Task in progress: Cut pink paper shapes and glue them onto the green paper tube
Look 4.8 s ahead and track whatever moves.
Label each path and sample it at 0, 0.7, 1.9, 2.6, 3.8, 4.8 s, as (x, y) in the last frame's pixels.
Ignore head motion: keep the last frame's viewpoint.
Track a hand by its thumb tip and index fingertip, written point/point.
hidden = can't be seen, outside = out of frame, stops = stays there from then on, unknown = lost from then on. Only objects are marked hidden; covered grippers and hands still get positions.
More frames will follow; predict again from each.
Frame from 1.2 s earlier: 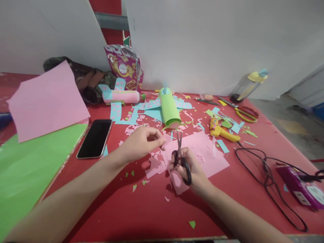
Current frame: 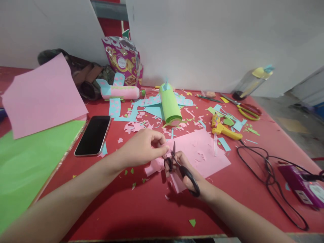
left hand: (167, 148)/(163, 154) (167, 148)/(163, 153) (168, 147)/(164, 154) (167, 148)/(161, 155) (168, 149)/(163, 158) (174, 149)/(168, 154)
right hand: (185, 180)/(174, 167) (188, 179)/(177, 167) (187, 178)/(177, 168) (184, 178)/(177, 168) (183, 176)/(177, 167) (185, 171)/(179, 165)

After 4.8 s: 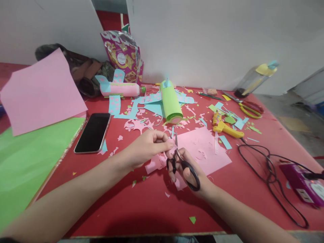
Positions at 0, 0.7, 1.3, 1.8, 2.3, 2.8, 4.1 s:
black-handled scissors: (179, 160) (179, 160) (179, 160) (178, 160) (178, 159) (187, 150) (193, 150)
small pink paper cutout: (173, 144) (174, 145) (175, 146) (176, 146) (175, 145) (177, 151) (177, 155)
left hand: (175, 147)/(169, 152) (175, 143)/(169, 152) (177, 145)/(171, 154) (177, 145)/(172, 154) (176, 145)/(171, 153) (177, 152)/(170, 160) (179, 155)/(171, 162)
right hand: (186, 170)/(180, 163) (185, 170)/(179, 163) (185, 169)/(180, 164) (182, 169)/(180, 164) (180, 167)/(180, 163) (185, 155)/(190, 154) (178, 156)/(192, 153)

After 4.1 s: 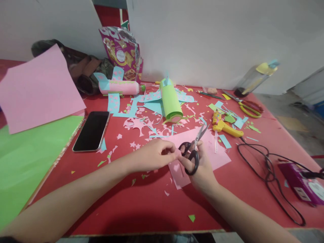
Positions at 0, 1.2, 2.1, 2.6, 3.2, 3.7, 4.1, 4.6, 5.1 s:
black-handled scissors: (193, 148) (179, 159) (179, 159) (178, 160) (174, 162) stops
small pink paper cutout: (177, 154) (173, 140) (174, 140) (172, 140) (166, 142) stops
left hand: (179, 154)/(170, 161) (171, 139)/(166, 146) (172, 140)/(171, 147) (172, 141)/(168, 149) (164, 143)/(158, 151) (163, 143)/(159, 151) (164, 142)/(158, 150) (166, 145)/(155, 151) (169, 143)/(158, 152)
right hand: (178, 155)/(192, 151) (186, 172)/(179, 161) (187, 171)/(180, 163) (185, 169)/(179, 163) (181, 171)/(177, 166) (181, 171)/(177, 165) (180, 170)/(177, 164) (181, 169)/(177, 163) (183, 170)/(178, 162)

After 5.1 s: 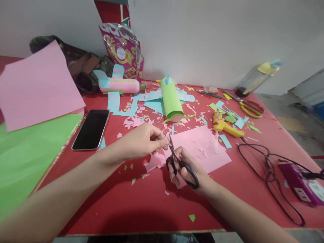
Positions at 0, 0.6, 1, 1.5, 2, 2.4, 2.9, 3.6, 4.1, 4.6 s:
small pink paper cutout: (169, 140) (170, 141) (169, 141) (169, 141) (170, 140) (173, 142) (174, 143) stops
left hand: (170, 143)/(158, 151) (170, 145)/(159, 152) (169, 144)/(158, 152) (169, 144)/(159, 152) (171, 143)/(163, 150) (174, 142)/(164, 150) (175, 141)/(169, 153) (177, 142)/(171, 154) (177, 145)/(174, 157) (177, 145)/(173, 158)

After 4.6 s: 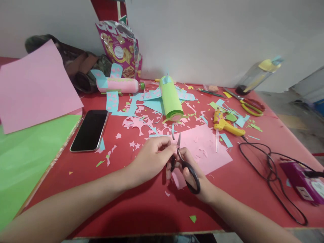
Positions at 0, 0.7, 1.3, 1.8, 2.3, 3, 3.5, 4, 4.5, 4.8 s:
black-handled scissors: (180, 159) (179, 159) (183, 153) (189, 150) (188, 152) (192, 150) (186, 150) (178, 158) stops
small pink paper cutout: (176, 145) (175, 145) (175, 148) (176, 160) (174, 161) (176, 156) (174, 147) (169, 138) (170, 141) (170, 141)
left hand: (177, 146)/(173, 159) (177, 145)/(173, 158) (176, 147)/(170, 158) (174, 163)/(162, 166) (172, 161)/(163, 168) (175, 155)/(167, 164) (172, 146)/(162, 154) (169, 137)/(161, 145) (171, 141)/(163, 149) (169, 142)/(162, 150)
right hand: (186, 169)/(179, 163) (183, 167)/(180, 164) (186, 159)/(186, 156) (175, 160)/(187, 153) (175, 161)/(186, 154) (177, 158)/(190, 152) (175, 159)/(186, 153) (185, 173)/(178, 161) (186, 175)/(178, 163) (185, 176)/(179, 164)

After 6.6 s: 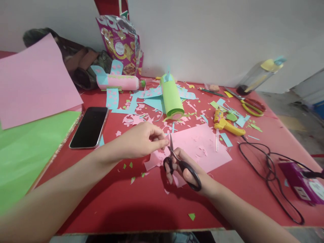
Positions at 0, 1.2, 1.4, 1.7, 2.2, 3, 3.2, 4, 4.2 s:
left hand: (168, 142)/(158, 150) (168, 140)/(160, 149) (169, 140)/(161, 149) (169, 140)/(160, 150) (169, 142)/(160, 151) (168, 141)/(160, 150) (168, 141)/(159, 150) (171, 143)/(164, 152) (173, 143)/(165, 152)

